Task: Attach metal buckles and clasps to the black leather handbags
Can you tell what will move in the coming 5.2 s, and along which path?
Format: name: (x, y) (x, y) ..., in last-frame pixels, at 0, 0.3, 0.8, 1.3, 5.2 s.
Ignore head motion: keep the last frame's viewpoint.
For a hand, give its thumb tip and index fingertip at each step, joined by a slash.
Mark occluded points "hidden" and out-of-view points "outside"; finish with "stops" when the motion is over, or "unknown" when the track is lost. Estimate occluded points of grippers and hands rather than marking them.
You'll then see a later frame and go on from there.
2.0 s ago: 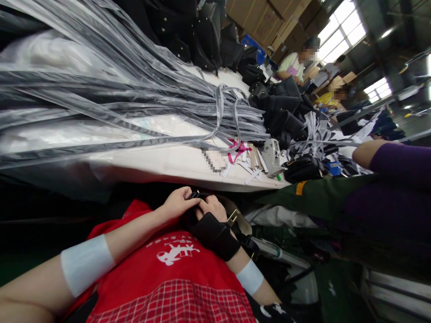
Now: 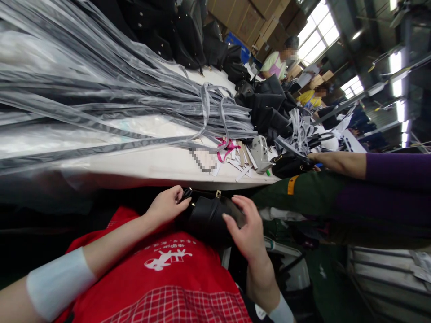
black leather handbag: (212, 220) (212, 215) (223, 215) (243, 199) hidden
left hand: (190, 199)/(178, 201) (190, 195)/(180, 201) (154, 180)/(161, 176) (181, 190)/(183, 192) unknown
right hand: (222, 218)/(226, 201) (188, 224)/(195, 205) (226, 201)/(227, 198) (274, 191)/(262, 186) (221, 257)/(222, 258)

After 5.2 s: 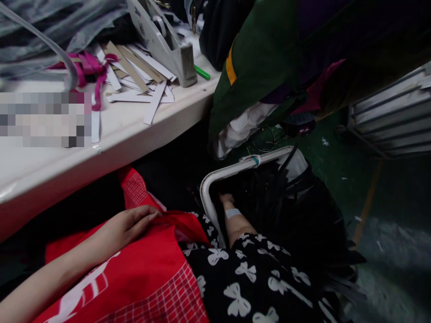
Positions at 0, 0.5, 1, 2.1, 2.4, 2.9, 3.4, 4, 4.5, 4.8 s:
black leather handbag: hidden hidden hidden hidden hidden (245, 194) (195, 207) (83, 239) (87, 235) (87, 234)

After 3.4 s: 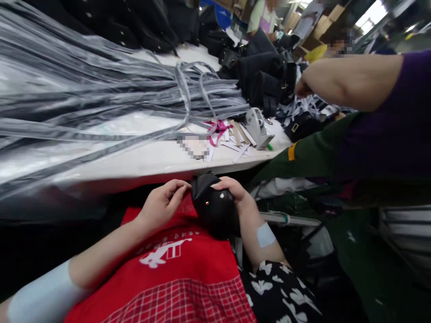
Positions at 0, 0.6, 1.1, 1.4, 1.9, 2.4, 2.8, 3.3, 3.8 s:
black leather handbag: (245, 230) (195, 213) (196, 212) (197, 211) (196, 212) (196, 213) (198, 207) (193, 206) (193, 206)
left hand: (188, 190)/(191, 191) (188, 202)/(187, 198) (187, 200)/(186, 200) (186, 200)/(186, 201) (187, 200)/(187, 200) (186, 202)/(187, 204) (173, 195)/(168, 199) (179, 200)/(176, 202) (173, 200)/(167, 205)

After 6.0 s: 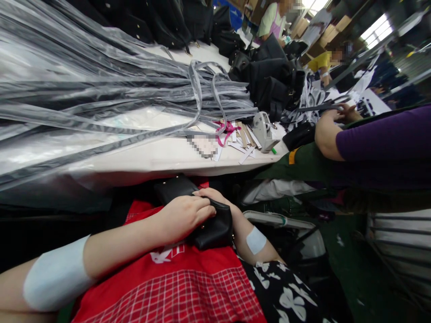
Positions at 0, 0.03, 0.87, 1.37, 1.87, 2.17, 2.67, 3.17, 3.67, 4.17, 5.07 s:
left hand: (209, 216)/(211, 219) (211, 215)/(210, 219) (184, 202)/(183, 197) (195, 198)/(194, 199) (202, 195)/(194, 206) (194, 181)/(186, 203) (203, 181)/(199, 191) (205, 184)/(199, 194) (203, 179)/(199, 190) (204, 180)/(198, 192) (204, 183)/(199, 192)

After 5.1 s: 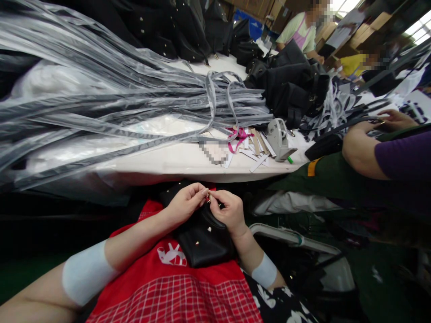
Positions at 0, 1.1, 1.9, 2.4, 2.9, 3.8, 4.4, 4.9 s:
left hand: (210, 190)/(204, 199) (211, 191)/(204, 200) (211, 192)/(204, 201) (211, 191)/(204, 201) (213, 193)/(215, 197) (214, 227)/(215, 222) (212, 226)/(208, 229) (205, 225)/(207, 222)
right hand: (212, 198)/(205, 196) (211, 198)/(208, 201) (212, 199)/(207, 202) (213, 200)/(208, 203) (212, 197)/(208, 201) (212, 191)/(207, 196) (210, 193)/(206, 197) (221, 203)/(204, 205)

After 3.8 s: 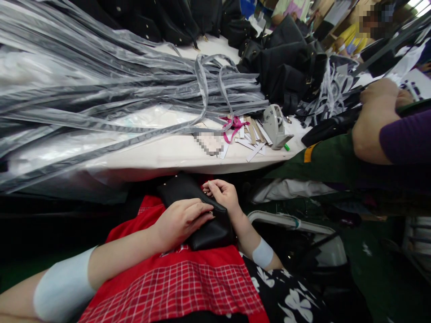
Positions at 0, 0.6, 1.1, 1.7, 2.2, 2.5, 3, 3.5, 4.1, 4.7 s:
black leather handbag: (203, 220) (203, 221) (201, 221) (196, 222) (218, 196) (217, 201) (221, 202) (212, 198) (236, 173) (221, 168)
left hand: (212, 217)/(212, 212) (209, 216)/(206, 219) (202, 215)/(205, 212) (191, 204)/(187, 210) (132, 162)/(135, 163) (166, 178)/(169, 184) (190, 189)/(183, 200) (176, 171)/(167, 184) (229, 178)/(230, 180) (217, 167)/(223, 164)
right hand: (208, 182)/(203, 187) (206, 183)/(202, 189) (217, 193)/(200, 196) (203, 216)/(195, 197) (244, 187)/(240, 186) (237, 202)/(232, 203) (251, 198)/(247, 201) (251, 197)/(254, 206) (297, 140)/(277, 142) (220, 191)/(240, 161)

